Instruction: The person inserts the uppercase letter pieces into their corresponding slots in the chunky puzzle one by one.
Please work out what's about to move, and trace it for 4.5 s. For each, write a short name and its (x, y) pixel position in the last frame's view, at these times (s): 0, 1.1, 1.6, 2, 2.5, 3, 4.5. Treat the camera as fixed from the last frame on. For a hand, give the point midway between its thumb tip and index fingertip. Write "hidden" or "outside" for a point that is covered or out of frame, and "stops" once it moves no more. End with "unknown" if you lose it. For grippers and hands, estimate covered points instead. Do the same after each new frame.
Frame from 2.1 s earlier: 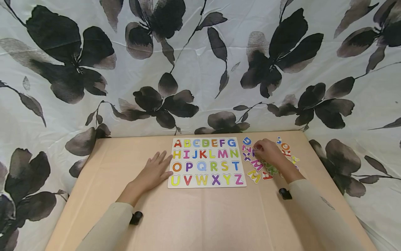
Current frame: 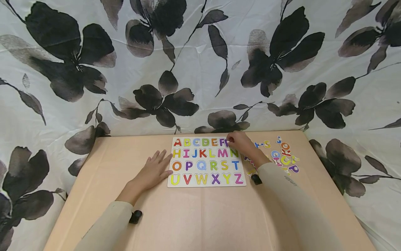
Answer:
blue letter G piece: (247, 141) (247, 141) (247, 141) (247, 141) (246, 141) (244, 140) (230, 143)
right hand: (227, 142) (220, 141) (229, 138) (239, 137) (246, 141) (244, 139) (230, 143)

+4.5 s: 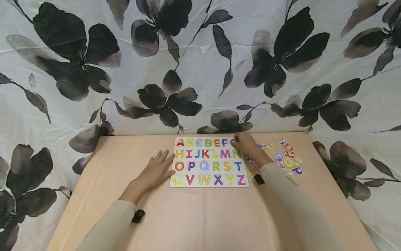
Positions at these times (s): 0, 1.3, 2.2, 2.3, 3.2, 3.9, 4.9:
yellow-green letter H piece: (288, 171) (288, 171) (288, 171) (288, 171) (285, 171) (267, 159) (206, 150)
right hand: (232, 143) (267, 154) (280, 161) (283, 164) (287, 172) (267, 161) (205, 151)

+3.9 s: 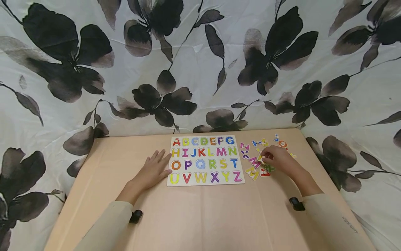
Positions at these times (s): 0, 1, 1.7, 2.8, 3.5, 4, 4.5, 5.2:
yellow-green letter H piece: (262, 158) (202, 150) (177, 153) stops
right hand: (262, 160) (200, 150) (177, 153) (179, 148) (210, 148) (240, 149) (268, 154) (275, 160)

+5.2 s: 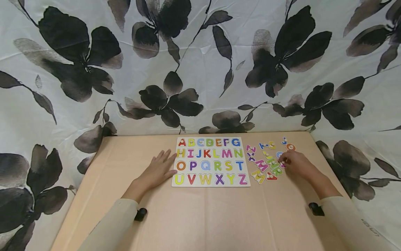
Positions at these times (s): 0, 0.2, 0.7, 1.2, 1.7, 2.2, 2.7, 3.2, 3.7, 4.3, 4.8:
pink letter I piece: (283, 164) (282, 164) (270, 160) (251, 156) (229, 154) (206, 153) (191, 153) stops
right hand: (282, 164) (282, 163) (270, 160) (252, 159) (229, 157) (204, 157) (191, 155) (187, 154) (187, 154) (192, 148) (214, 148)

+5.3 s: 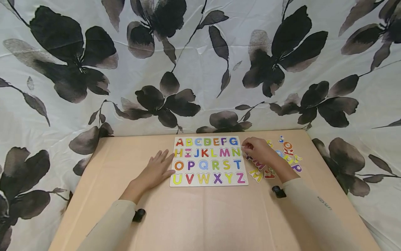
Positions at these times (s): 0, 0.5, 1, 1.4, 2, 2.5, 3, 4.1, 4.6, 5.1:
blue letter J piece: (281, 139) (281, 139) (281, 139) (281, 140) (279, 142) (266, 144) (245, 149) (199, 153) stops
right hand: (242, 148) (267, 148) (282, 141) (284, 141) (282, 141) (269, 143) (246, 148) (197, 154) (194, 154) (194, 153)

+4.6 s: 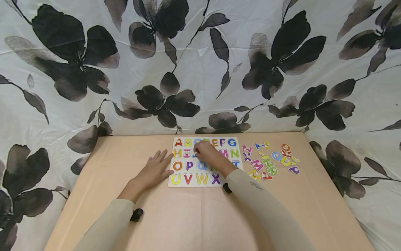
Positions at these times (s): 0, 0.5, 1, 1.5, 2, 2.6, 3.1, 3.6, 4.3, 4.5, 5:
red letter K piece: (286, 153) (286, 153) (286, 153) (286, 153) (286, 153) (285, 153) (283, 152) (269, 149) (234, 153) (224, 152) (205, 153)
right hand: (193, 154) (193, 153) (212, 147) (245, 147) (271, 149) (287, 154) (285, 153) (271, 152) (233, 153) (223, 153) (206, 154)

